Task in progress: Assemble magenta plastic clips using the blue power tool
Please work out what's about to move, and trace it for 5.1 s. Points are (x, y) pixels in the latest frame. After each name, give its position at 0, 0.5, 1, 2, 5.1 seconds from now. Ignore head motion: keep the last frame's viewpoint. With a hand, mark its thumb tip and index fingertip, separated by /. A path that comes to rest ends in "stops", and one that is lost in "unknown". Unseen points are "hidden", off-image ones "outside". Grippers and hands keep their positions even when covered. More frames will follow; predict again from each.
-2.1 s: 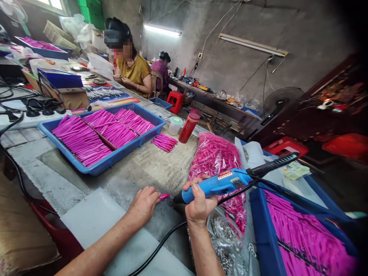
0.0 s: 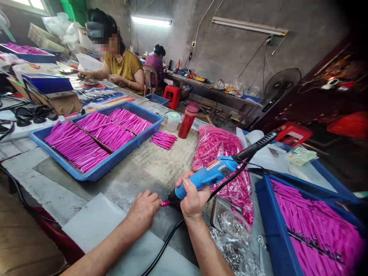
blue electric screwdriver: (208, 175) (202, 174) (200, 175) (215, 179) hidden
magenta plastic clip: (163, 203) (161, 203) (161, 203) (161, 204) (131, 196)
left hand: (157, 202)/(158, 209) (160, 203)/(159, 209) (160, 203)/(159, 210) (159, 202)/(158, 207) (162, 139)/(163, 141)
right hand: (186, 177)/(195, 171) (179, 179)/(189, 172) (176, 180)/(187, 173) (190, 181)/(200, 175) unknown

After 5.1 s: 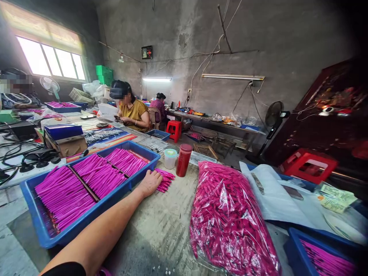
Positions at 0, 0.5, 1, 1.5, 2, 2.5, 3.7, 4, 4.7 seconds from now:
blue electric screwdriver: hidden hidden outside outside outside outside (188, 214) (185, 210) (184, 210)
magenta plastic clip: hidden (155, 213) (149, 234) (150, 237) (153, 242) (152, 242) (156, 245) stops
left hand: (159, 179)/(160, 182) (148, 214)/(149, 217) (147, 236)/(147, 238) (150, 239)/(149, 243) (151, 244)/(150, 252) (150, 247)/(150, 251) (152, 249)/(152, 255) stops

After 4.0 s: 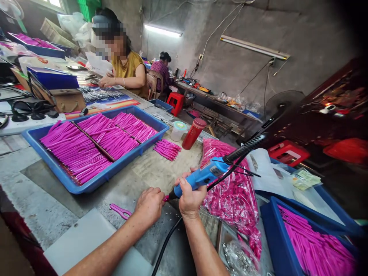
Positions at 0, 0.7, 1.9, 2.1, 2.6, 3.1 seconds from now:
blue electric screwdriver: (204, 176) (203, 175) (228, 191) (238, 198) (234, 200) (215, 191)
magenta plastic clip: (165, 199) (165, 199) (167, 204) (167, 213) stops
left hand: (162, 202)/(162, 206) (162, 201)/(161, 205) (163, 206)/(162, 210) (165, 213)/(162, 218) (163, 211)/(161, 219) (161, 211)/(161, 219)
right hand: (183, 178)/(192, 171) (182, 178)/(192, 173) (201, 189)/(210, 184) (209, 196)/(218, 191) (207, 198)/(215, 193) (192, 192)/(201, 185)

